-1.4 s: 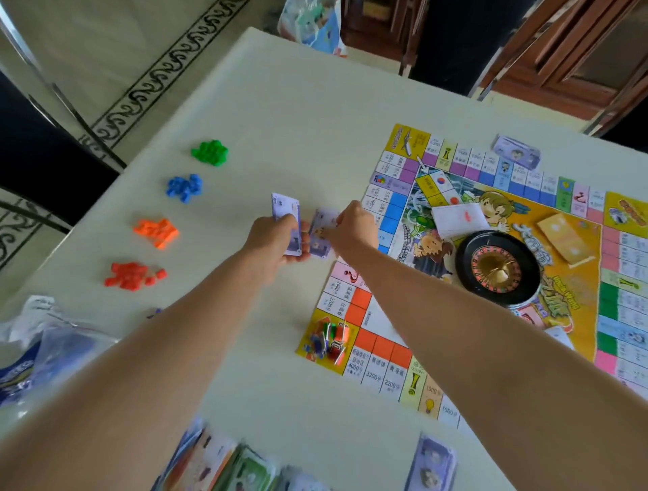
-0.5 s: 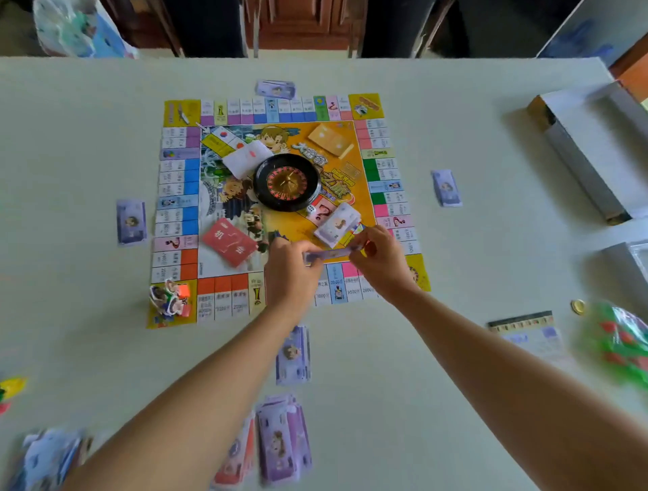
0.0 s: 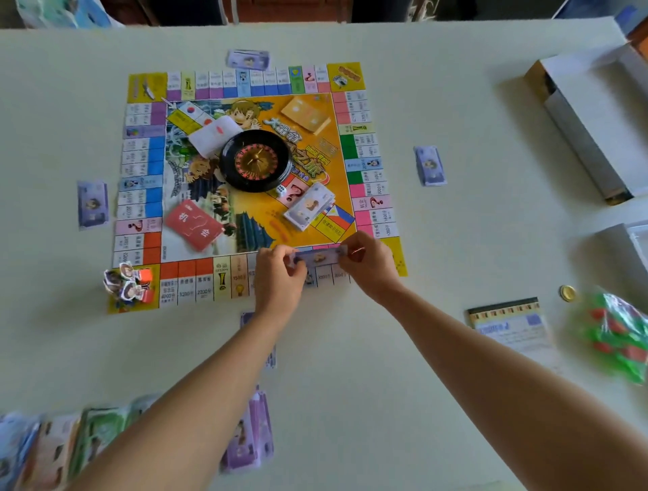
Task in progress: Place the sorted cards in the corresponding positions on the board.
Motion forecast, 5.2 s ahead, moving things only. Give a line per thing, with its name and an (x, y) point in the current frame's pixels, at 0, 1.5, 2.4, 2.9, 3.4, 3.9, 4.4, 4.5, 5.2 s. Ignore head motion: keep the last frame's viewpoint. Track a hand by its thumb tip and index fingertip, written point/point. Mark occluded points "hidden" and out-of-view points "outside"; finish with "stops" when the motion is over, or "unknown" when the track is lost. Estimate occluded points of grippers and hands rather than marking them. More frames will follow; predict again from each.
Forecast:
stack of blue-violet play money: (319, 257) (313, 207) stops
stack of pink-purple play money: (246, 433) (246, 433) (239, 426) (240, 425) (237, 424) (183, 453) (196, 445) (213, 432) (264, 370)
left hand: (301, 260)/(296, 255) (241, 280)/(239, 281) (215, 441)/(212, 435) (220, 441)/(211, 425) (229, 435)/(224, 435) (180, 457)/(176, 468) (190, 446)/(196, 445) (206, 432)/(215, 433) (274, 364)/(290, 363)
right hand: (341, 254)/(342, 252) (273, 261)/(263, 263) (229, 467)/(240, 387) (230, 462)/(248, 384) (227, 462)/(236, 394) (232, 458)/(244, 390) (245, 444)/(249, 388) (245, 455)/(245, 387) (277, 368)/(286, 344)

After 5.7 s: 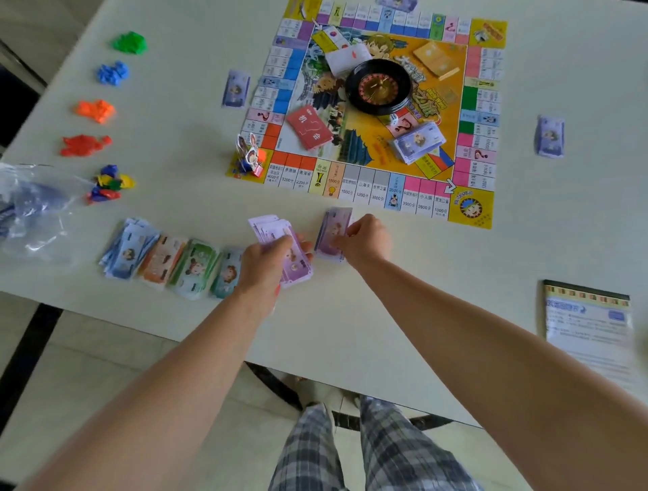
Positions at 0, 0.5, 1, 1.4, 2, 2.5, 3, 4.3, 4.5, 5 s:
stack of pink-purple play money: (283, 250) (344, 222) (498, 158) (520, 127) (505, 82) (389, 6) outside (186, 43) (188, 39) (306, 48)
pink-purple play banknote: hidden hidden (508, 153) (546, 139) stops
pink-purple play banknote: hidden hidden hidden hidden hidden (428, 16) (398, 1) stops
left hand: (295, 240)/(298, 240) (356, 211)/(349, 216) (486, 174)/(492, 173) (508, 141)/(511, 132) (496, 98)/(496, 100) (397, 11)/(385, 38) outside/(384, 8) (205, 57)/(212, 74) (211, 65)/(219, 66) (309, 78)/(310, 86)
right hand: (335, 237)/(347, 234) (350, 227)/(364, 226) (520, 158)/(525, 170) (559, 137)/(568, 137) (499, 102)/(502, 112) (436, 18)/(431, 25) outside (251, 83)/(249, 75) (236, 54)/(247, 53) (313, 42)/(313, 65)

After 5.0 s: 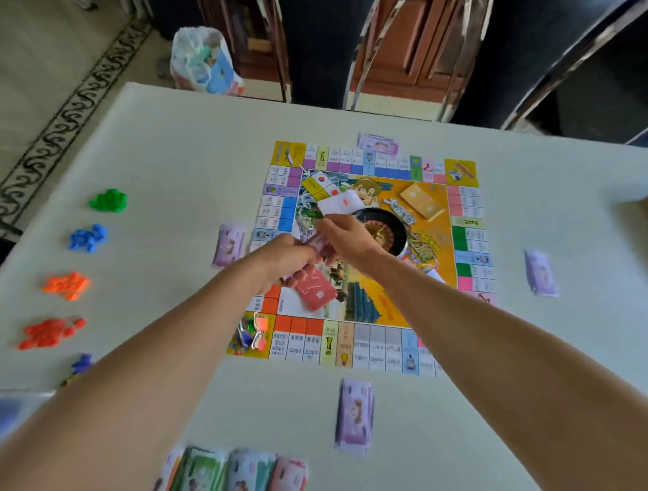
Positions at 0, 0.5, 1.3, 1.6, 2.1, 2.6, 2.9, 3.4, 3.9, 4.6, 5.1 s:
stack of pink-purple play money: (317, 248) (418, 271) (454, 291) (447, 291) (435, 279) (417, 288) (421, 286) (409, 297) (423, 291) stops
stack of red play money: (289, 476) (289, 476) (289, 476) (289, 476) (289, 476) (289, 476) (289, 476) (289, 476) (289, 476) outside outside
left hand: (315, 258)/(316, 263) (435, 282)/(430, 273) (459, 280)/(453, 285) (470, 302)/(457, 287) (446, 281)/(444, 279) (413, 296)/(405, 282) (416, 303)/(423, 288) (379, 323)/(381, 319) outside/(256, 484) outside/(271, 474) outside/(270, 460)
right hand: (316, 223)/(318, 244) (435, 271)/(428, 272) (471, 279)/(470, 286) (472, 274)/(472, 283) (453, 262)/(450, 274) (433, 272)/(432, 269) (435, 277)/(433, 263) (420, 294)/(409, 286) (293, 477)/(298, 431) outside/(295, 447) outside/(291, 463)

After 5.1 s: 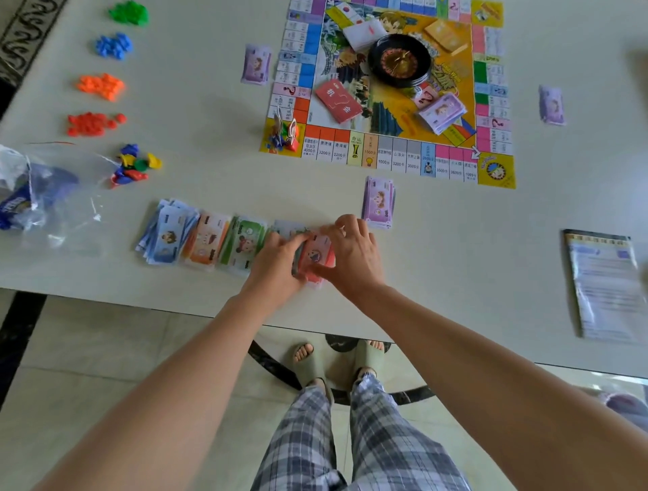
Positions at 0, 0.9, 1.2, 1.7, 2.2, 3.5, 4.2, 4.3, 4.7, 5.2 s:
stack of red play money: (317, 256) (351, 244) (349, 246) (345, 241) (359, 221) (360, 192) (497, 113) (504, 106) (525, 83) (503, 49)
red play banknote: hidden hidden hidden hidden hidden hidden (518, 119) (541, 106) (549, 108) (552, 108)
left hand: (309, 273)/(306, 228) (321, 266)/(322, 211) (321, 270)/(320, 233) (338, 253)/(326, 203) (364, 217)/(382, 221) (379, 189)/(371, 185) (501, 126)/(512, 123) (506, 116)/(515, 113) (528, 92)/(536, 88) (512, 55)/(507, 61)
right hand: (307, 267)/(324, 231) (351, 244)/(347, 234) (349, 247)/(347, 236) (345, 242)/(343, 229) (363, 225)/(358, 199) (393, 169)/(404, 150) (523, 124)/(540, 116) (546, 110)/(563, 103) (564, 102)/(567, 97) (517, 58)/(519, 60)

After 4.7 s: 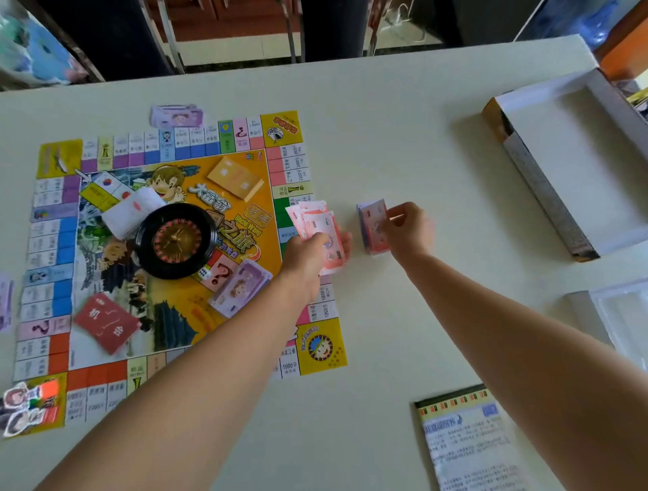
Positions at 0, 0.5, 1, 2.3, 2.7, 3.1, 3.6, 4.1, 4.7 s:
stack of red play money: (320, 235) (285, 201) (140, 160) outside outside outside (106, 335) (240, 370) (261, 352)
red play banknote: hidden hidden (192, 137) (173, 121) stops
red play banknote: hidden hidden hidden (4, 236) (5, 301) stops
left hand: (328, 244)/(337, 233) (299, 200)/(301, 202) (148, 162)/(161, 161) outside outside outside (112, 332)/(122, 338) (235, 380)/(230, 361) (235, 373)/(222, 360)
right hand: (384, 224)/(387, 215) (303, 207)/(307, 207) (206, 136)/(204, 135) (11, 226)/(20, 221) (9, 288)/(8, 282) outside (87, 310)/(102, 330) (236, 348)/(239, 365) (280, 344)/(268, 343)

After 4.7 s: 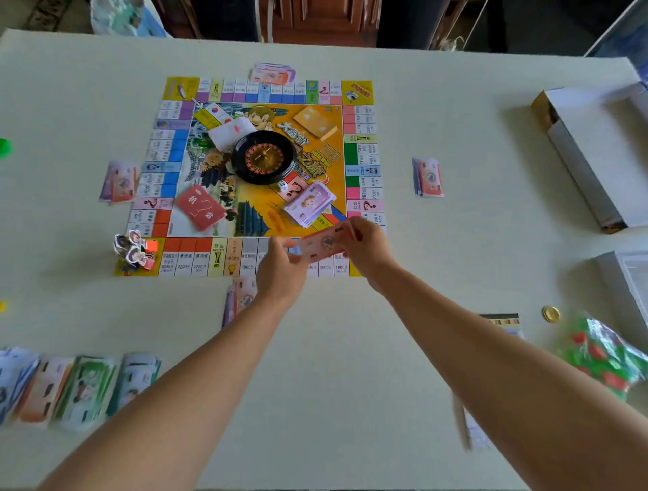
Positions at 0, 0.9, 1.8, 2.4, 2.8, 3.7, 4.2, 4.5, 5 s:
stack of red play money: (326, 242) (306, 202) stops
stack of teal play money: (135, 382) (135, 382) (135, 382) (137, 391) (135, 390) (161, 386) (161, 383) (146, 391) (158, 368)
left hand: (304, 252)/(294, 242) (304, 220)/(311, 202) (122, 393)/(121, 384) (131, 411)/(107, 390) (133, 409)/(120, 392) (136, 405)/(130, 354) (136, 404)/(128, 352) (134, 408)/(129, 374) (120, 394)/(104, 349)
right hand: (341, 240)/(334, 233) (320, 193)/(312, 189) (154, 357)/(151, 332) (122, 397)/(150, 343) (121, 392)/(140, 346) (162, 385)/(159, 378) (155, 383)/(154, 366) (144, 386)/(139, 385) (154, 370)/(155, 360)

